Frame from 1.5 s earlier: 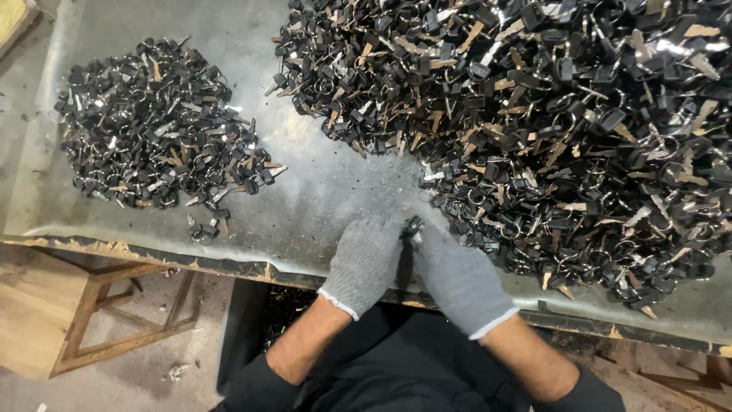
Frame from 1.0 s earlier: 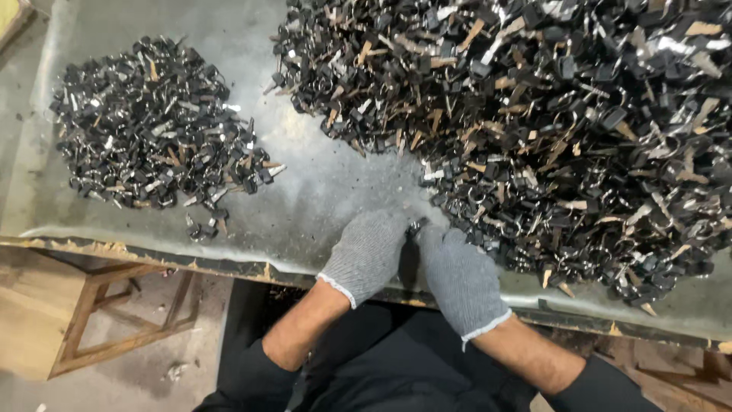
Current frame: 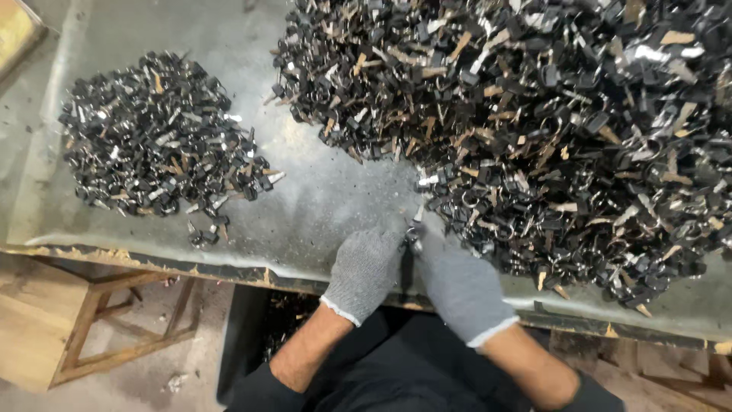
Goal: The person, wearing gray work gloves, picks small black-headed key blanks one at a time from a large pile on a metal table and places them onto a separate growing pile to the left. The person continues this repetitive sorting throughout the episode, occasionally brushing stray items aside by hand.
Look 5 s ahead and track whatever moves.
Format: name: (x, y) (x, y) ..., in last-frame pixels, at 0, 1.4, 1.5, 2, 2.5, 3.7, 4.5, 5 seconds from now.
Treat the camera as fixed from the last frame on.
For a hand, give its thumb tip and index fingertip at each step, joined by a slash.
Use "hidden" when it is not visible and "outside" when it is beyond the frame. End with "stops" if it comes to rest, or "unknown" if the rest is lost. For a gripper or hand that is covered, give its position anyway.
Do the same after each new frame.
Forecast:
black-headed keys on a ring: (414, 229) (411, 237) (411, 237) (411, 239) (279, 164) stops
black-headed keys on a ring: hidden hidden hidden hidden (422, 182) (413, 229) (409, 244) hidden
black-headed keys on a ring: (426, 184) (426, 184) (426, 184) (426, 184) (426, 184) (426, 184) (426, 184) (414, 205)
left hand: (391, 247)/(397, 218) (397, 260)/(393, 259) (399, 261)/(393, 261) (396, 250)/(390, 248) (439, 204)/(416, 203) (393, 250)/(403, 224) (394, 246)/(423, 217) (407, 255)/(427, 219)
right hand: (427, 256)/(437, 240) (424, 268)/(433, 250) (411, 274)/(421, 262) (421, 265)/(435, 250) (428, 272)/(439, 231) (427, 263)/(433, 249) (412, 281)/(421, 266) (415, 288)/(427, 249)

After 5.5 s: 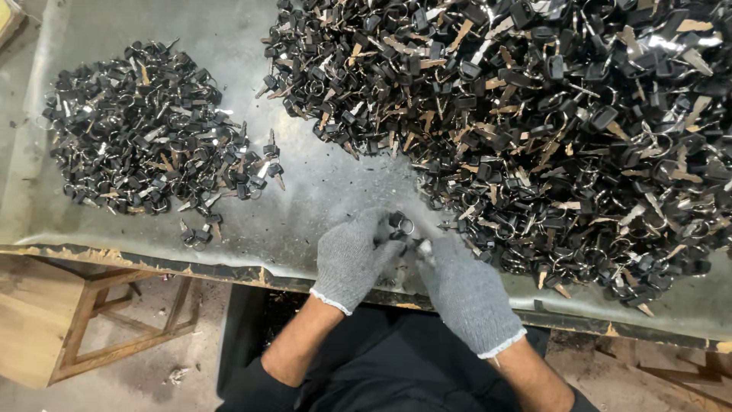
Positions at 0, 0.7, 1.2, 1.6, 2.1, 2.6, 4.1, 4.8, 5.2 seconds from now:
black-headed keys on a ring: (399, 225) (405, 224) (399, 220) (404, 217) (408, 221) (410, 220) (408, 233) (411, 231) (240, 212)
left hand: (399, 244)/(388, 221) (396, 232)/(393, 228) (395, 238)/(392, 220) (393, 236)/(395, 226) (396, 243)/(400, 211) (391, 243)/(399, 218) (396, 240)/(398, 229) (395, 242)/(392, 238) (427, 183)/(421, 174)
right hand: (423, 263)/(439, 245) (433, 242)/(435, 232) (417, 245)/(421, 228) (422, 245)/(431, 235) (419, 252)/(431, 240) (424, 253)/(425, 234) (424, 248)/(432, 241) (415, 249)/(432, 237) (415, 263)/(429, 242)

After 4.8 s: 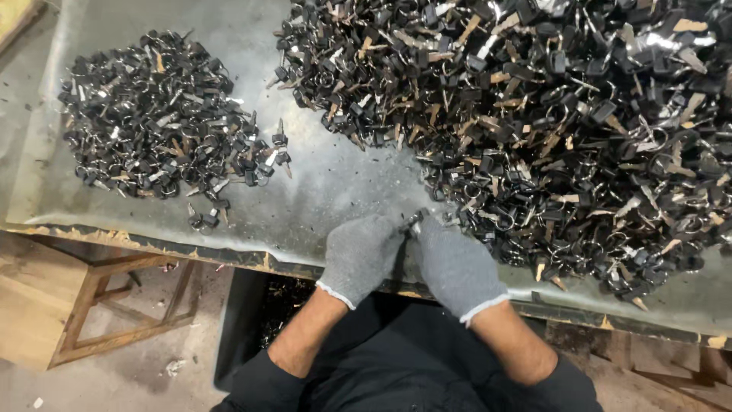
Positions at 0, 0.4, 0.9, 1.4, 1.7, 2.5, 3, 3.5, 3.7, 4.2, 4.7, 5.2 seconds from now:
black-headed keys on a ring: (414, 220) (248, 195) stops
black-headed keys on a ring: hidden (425, 178) (417, 211) (418, 212) (417, 212) (413, 208) (422, 218) (420, 222) (416, 218) hidden hidden hidden
left hand: (397, 234)/(394, 230) (430, 176)/(424, 167) (412, 224)/(412, 203) (403, 234)/(404, 220) (401, 235)/(404, 210) (394, 234)/(410, 215) (402, 240)/(392, 238) (405, 241)/(396, 241) (409, 260)/(397, 249) (410, 226)/(406, 210) (403, 234)/(403, 223) (399, 224)/(404, 214)
right hand: (416, 242)/(433, 231) (416, 256)/(430, 236) (429, 254)/(443, 247) (427, 237)/(433, 224) (424, 239)/(435, 234) (427, 246)/(432, 232) (426, 260)/(436, 243) (433, 244)/(440, 237) (413, 254)/(420, 242) (429, 259)/(439, 233) (421, 248)/(431, 234) (420, 241)/(425, 226)

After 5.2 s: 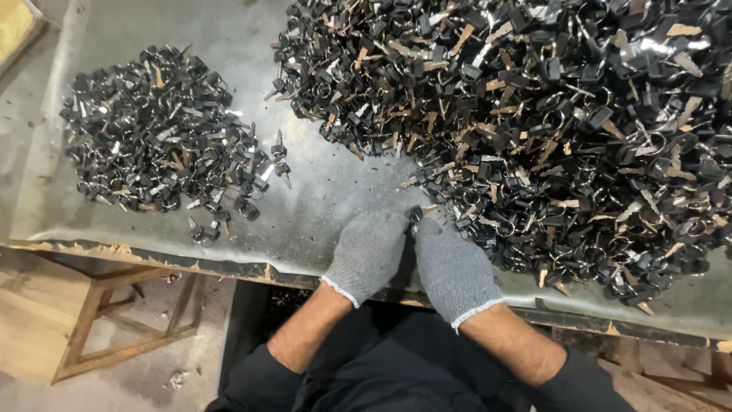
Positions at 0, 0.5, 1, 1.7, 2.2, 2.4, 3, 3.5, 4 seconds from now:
black-headed keys on a ring: (415, 214) (412, 217) (409, 225) (411, 223) (408, 216) (410, 216) (408, 220) (406, 223) (412, 238)
left hand: (400, 231)/(404, 222) (397, 233)/(399, 231) (398, 238)/(403, 224) (400, 245)/(401, 221) (392, 240)/(399, 218) (397, 241)/(403, 221) (394, 242)/(394, 218) (396, 248)/(392, 244) (400, 250)/(392, 247)
right hand: (422, 248)/(426, 232) (434, 243)/(437, 229) (425, 252)/(435, 243) (418, 246)/(432, 237) (421, 254)/(428, 242) (421, 249)/(430, 238) (422, 238)/(439, 226) (417, 249)/(423, 232) (430, 270)/(438, 260)

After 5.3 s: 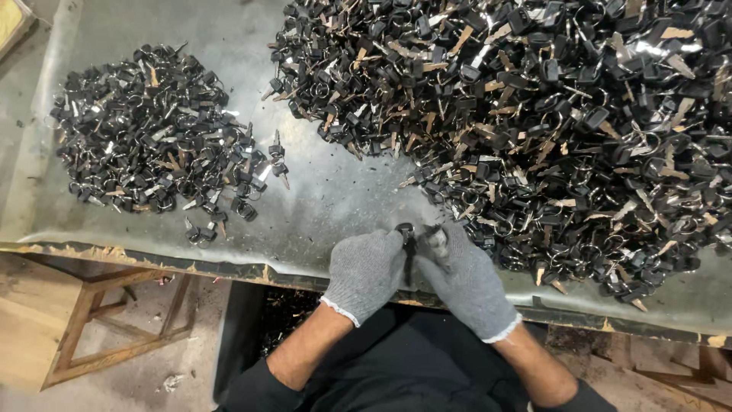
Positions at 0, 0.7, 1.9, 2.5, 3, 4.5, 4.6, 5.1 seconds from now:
black-headed keys on a ring: (421, 175) (421, 175) (416, 226) (409, 223) stops
left hand: (401, 254)/(393, 250) (402, 262)/(401, 256) (397, 244)/(397, 216) (399, 249)/(399, 236) (402, 240)/(403, 230) (400, 243)/(404, 217) (401, 245)/(403, 224) (395, 246)/(401, 223)
right hand: (421, 260)/(434, 238) (428, 264)/(444, 249) (426, 264)/(438, 226) (418, 263)/(427, 237) (438, 253)/(438, 238) (417, 255)/(429, 247) (421, 248)/(433, 241) (406, 261)/(407, 226)

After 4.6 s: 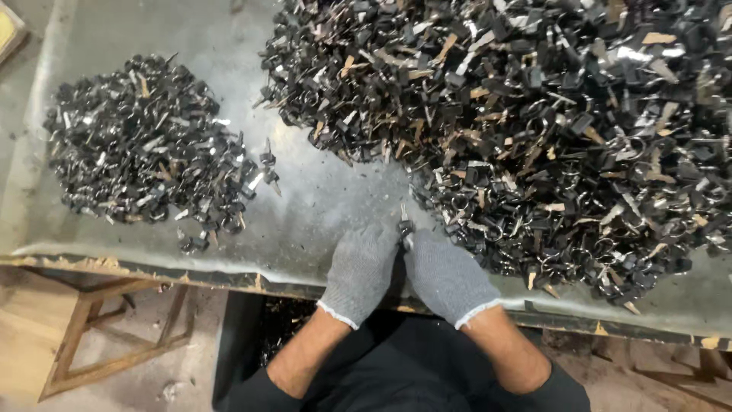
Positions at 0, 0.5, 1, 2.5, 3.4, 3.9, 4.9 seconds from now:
left hand: (394, 251)/(396, 230) (389, 251)/(394, 228) (389, 256)/(382, 257) (403, 244)/(416, 224) (382, 243)/(389, 229) (384, 242)/(386, 226) (390, 243)/(392, 238)
right hand: (415, 253)/(427, 246) (399, 267)/(400, 231) (429, 268)/(430, 257) (405, 305)/(412, 295) (413, 260)/(431, 229) (412, 242)/(429, 210) (415, 250)/(421, 236)

